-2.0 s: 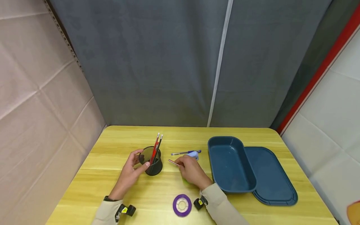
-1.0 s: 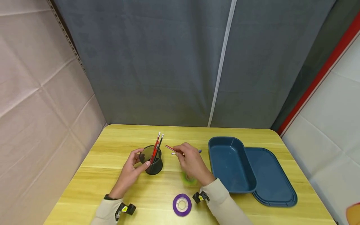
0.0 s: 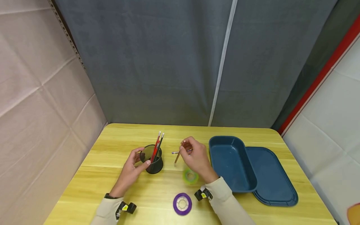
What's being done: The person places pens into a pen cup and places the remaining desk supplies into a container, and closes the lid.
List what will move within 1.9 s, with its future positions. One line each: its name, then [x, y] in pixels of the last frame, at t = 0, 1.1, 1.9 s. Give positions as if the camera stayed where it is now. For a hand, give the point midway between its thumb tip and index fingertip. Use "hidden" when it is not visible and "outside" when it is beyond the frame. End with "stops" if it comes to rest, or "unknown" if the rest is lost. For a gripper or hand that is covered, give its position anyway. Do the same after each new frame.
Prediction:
red pencil with white eraser: [179, 153] [183, 128] [178, 125]
right hand: [180, 148] [188, 138] [182, 138]

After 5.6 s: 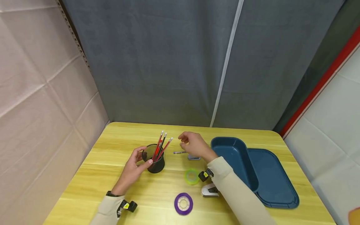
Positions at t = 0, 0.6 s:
right hand: [179, 143] [190, 143]

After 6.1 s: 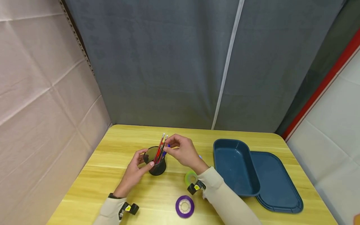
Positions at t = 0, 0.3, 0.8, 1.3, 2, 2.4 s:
right hand: [163, 148] [164, 147] [165, 148] [168, 147] [182, 147] [195, 148]

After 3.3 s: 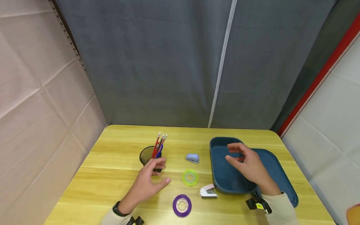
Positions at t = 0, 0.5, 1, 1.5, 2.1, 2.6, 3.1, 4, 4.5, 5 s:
purple tape roll: [182, 206] [182, 206] [182, 206] [182, 206] [182, 206] [182, 205] [185, 204] [186, 199] [191, 188] [198, 182]
left hand: [168, 170] [181, 192] [183, 204] [183, 210] [182, 210] [183, 209] [184, 206] [183, 198] [187, 187] [194, 180]
right hand: [227, 152] [242, 160] [248, 164] stops

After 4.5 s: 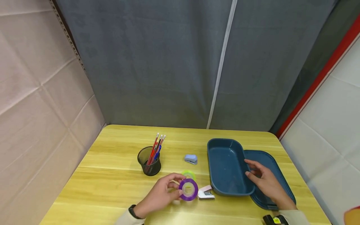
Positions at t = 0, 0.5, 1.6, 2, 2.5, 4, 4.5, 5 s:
purple tape roll: [188, 189] [196, 183] [216, 173] [224, 172] [232, 171] [241, 181] stops
left hand: [185, 188] [192, 181] [213, 170] [223, 169] [232, 169] [239, 173] [238, 170] [226, 170]

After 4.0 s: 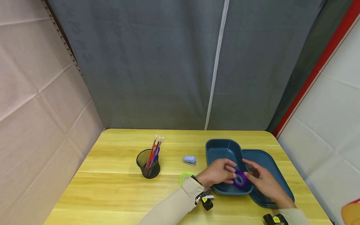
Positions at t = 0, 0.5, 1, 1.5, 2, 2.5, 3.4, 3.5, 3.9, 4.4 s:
left hand: [237, 172] [236, 170] [224, 169] [204, 170] [189, 173] [185, 174] [184, 178] stops

